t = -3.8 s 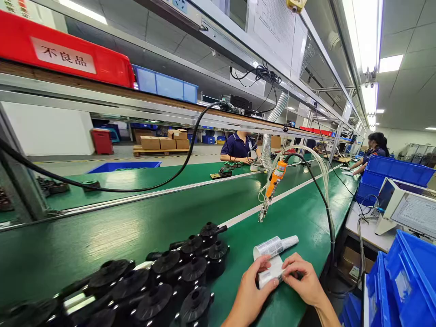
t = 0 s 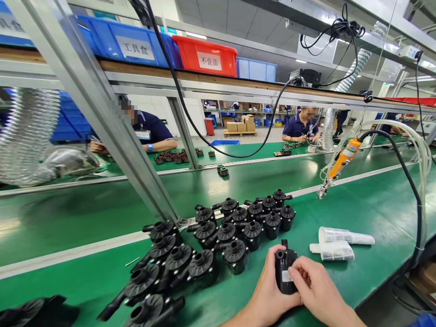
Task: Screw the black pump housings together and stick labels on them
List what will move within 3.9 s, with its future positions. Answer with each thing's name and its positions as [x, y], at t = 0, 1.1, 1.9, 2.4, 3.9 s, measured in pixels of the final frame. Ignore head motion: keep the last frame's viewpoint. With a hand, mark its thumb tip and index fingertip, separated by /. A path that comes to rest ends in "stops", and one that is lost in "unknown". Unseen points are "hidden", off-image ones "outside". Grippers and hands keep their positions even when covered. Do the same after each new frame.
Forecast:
curled white label sheet: [334, 251] [343, 252] [341, 248] [340, 250] [353, 267]
black pump housing: [286, 271] [309, 222] stops
black pump housing: [272, 224] [272, 224] [272, 224] [272, 224] [286, 253]
left hand: [305, 299]/[286, 253] [332, 290]/[337, 258] [334, 245]/[340, 247] [337, 247]/[340, 242] [282, 244]/[289, 250]
right hand: [291, 270]/[296, 283] [359, 256]/[354, 243] [350, 249]/[348, 257] [349, 249]/[348, 233] [323, 258]/[333, 231]

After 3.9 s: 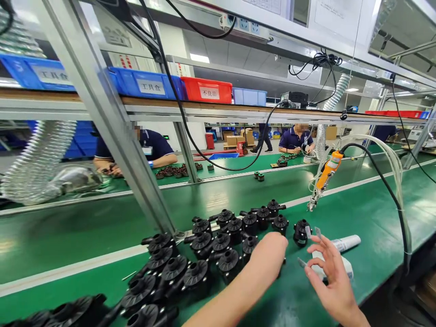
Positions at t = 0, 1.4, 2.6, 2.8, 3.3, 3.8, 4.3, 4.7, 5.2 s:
black pump housing: [279, 263] [284, 291] [285, 293] [285, 293] [299, 257] [305, 247] stops
black pump housing: [250, 247] [250, 247] [250, 247] [250, 247] [250, 247] [270, 271] [277, 292] stops
left hand: [275, 254]/[282, 260] [284, 261]/[284, 268] [285, 262]/[286, 270] [285, 263]/[286, 270] [276, 259]/[282, 248] [276, 262]/[269, 261] [279, 261]/[271, 272] stops
right hand: [313, 265]/[321, 239] [296, 283]/[301, 250] [296, 287]/[300, 247] [299, 293]/[299, 259] [299, 261]/[304, 239] [304, 275]/[312, 252] [297, 281]/[298, 255] [288, 282]/[291, 253] [290, 289]/[295, 253]

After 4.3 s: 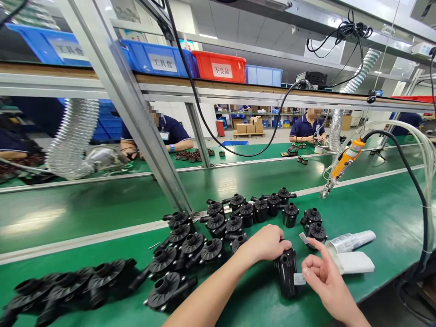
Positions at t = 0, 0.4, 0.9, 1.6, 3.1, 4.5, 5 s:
black pump housing: [287, 272] [288, 273] [288, 273] [308, 230] [305, 233] hidden hidden
black pump housing: [238, 243] [238, 243] [238, 243] [244, 249] [289, 265] hidden hidden
black pump housing: [110, 281] [110, 281] [110, 281] [110, 281] [110, 281] outside outside
left hand: [288, 244]/[280, 254] [289, 245]/[282, 252] [289, 245]/[282, 253] [225, 247]/[242, 240] [289, 241]/[286, 247] [115, 280]/[122, 269] outside
right hand: [307, 265]/[308, 241] [297, 264]/[301, 238] [299, 271]/[304, 238] [312, 240]/[329, 219] [293, 263]/[297, 277] unknown

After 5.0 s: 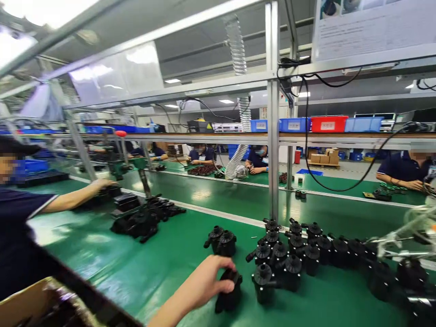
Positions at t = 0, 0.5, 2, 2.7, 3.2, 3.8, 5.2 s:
orange electric screwdriver: hidden [397, 221] outside outside [401, 223] outside outside
black pump housing: [229, 290] hidden [344, 293] [346, 291] [345, 292] [345, 294] [348, 291]

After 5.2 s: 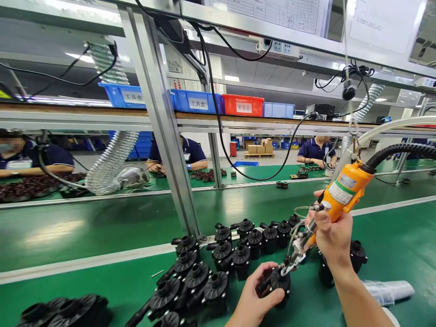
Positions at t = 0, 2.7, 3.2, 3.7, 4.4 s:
orange electric screwdriver: [337, 198] [347, 201] [332, 198] [309, 200] [338, 203]
black pump housing: [278, 286] [270, 255] stops
black pump housing: [80, 312] [277, 300] [281, 289] [280, 289] [272, 289]
left hand: [284, 294]/[277, 269] [289, 303]/[282, 274] [292, 296]/[280, 283] [291, 298]/[277, 286] [288, 301]/[280, 280]
right hand: [313, 209]/[318, 196] [328, 212]/[324, 201] [311, 210]/[314, 203] [285, 215]/[295, 208] [315, 214]/[317, 202]

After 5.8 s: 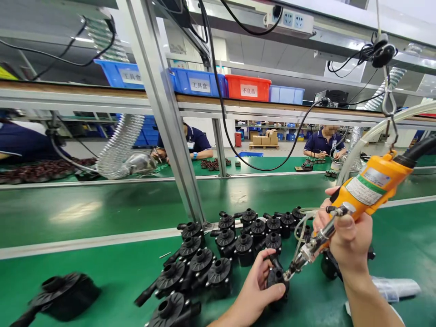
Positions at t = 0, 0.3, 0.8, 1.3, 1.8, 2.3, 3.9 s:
orange electric screwdriver: hidden [351, 198] [312, 196] [374, 197] [352, 197] [352, 194] hidden
left hand: [285, 289]/[276, 253] [285, 293]/[278, 255] [285, 294]/[278, 257] [280, 287]/[278, 266] [285, 295]/[281, 276] [286, 296]/[281, 278] [156, 252]/[164, 247]

